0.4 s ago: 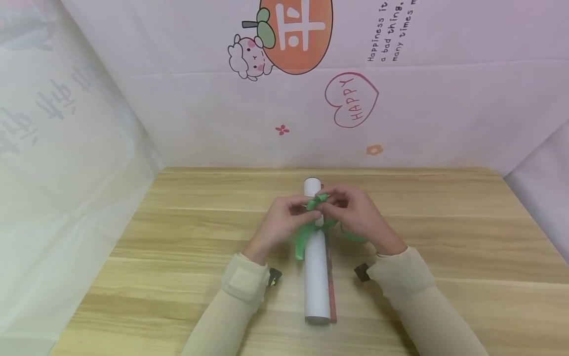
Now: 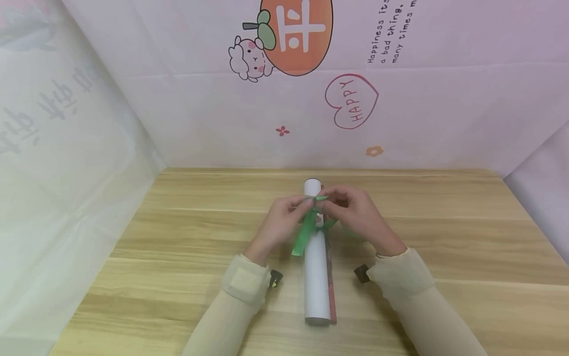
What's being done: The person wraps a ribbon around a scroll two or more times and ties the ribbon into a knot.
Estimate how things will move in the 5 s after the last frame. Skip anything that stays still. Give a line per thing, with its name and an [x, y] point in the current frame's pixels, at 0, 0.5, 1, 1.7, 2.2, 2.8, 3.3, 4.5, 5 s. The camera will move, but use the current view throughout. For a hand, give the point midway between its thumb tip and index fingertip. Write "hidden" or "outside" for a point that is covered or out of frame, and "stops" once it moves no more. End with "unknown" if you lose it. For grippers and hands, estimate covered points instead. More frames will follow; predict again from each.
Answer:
left hand: [321, 202] [315, 198] [316, 203] [320, 209] [323, 214] [328, 216] [321, 216] [315, 207] [299, 221]
right hand: [323, 204] [324, 202] [322, 205] [325, 204] [325, 206] [326, 206] [326, 206] [327, 207] [338, 204]

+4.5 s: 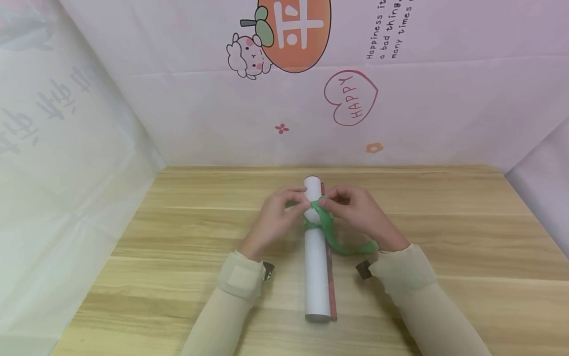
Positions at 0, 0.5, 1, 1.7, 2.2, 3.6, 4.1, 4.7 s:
left hand: [315, 205] [299, 219] [290, 235] [286, 239] [281, 241] [264, 248] stops
right hand: [327, 204] [338, 202] [344, 202] [348, 201] [346, 206] [350, 211] stops

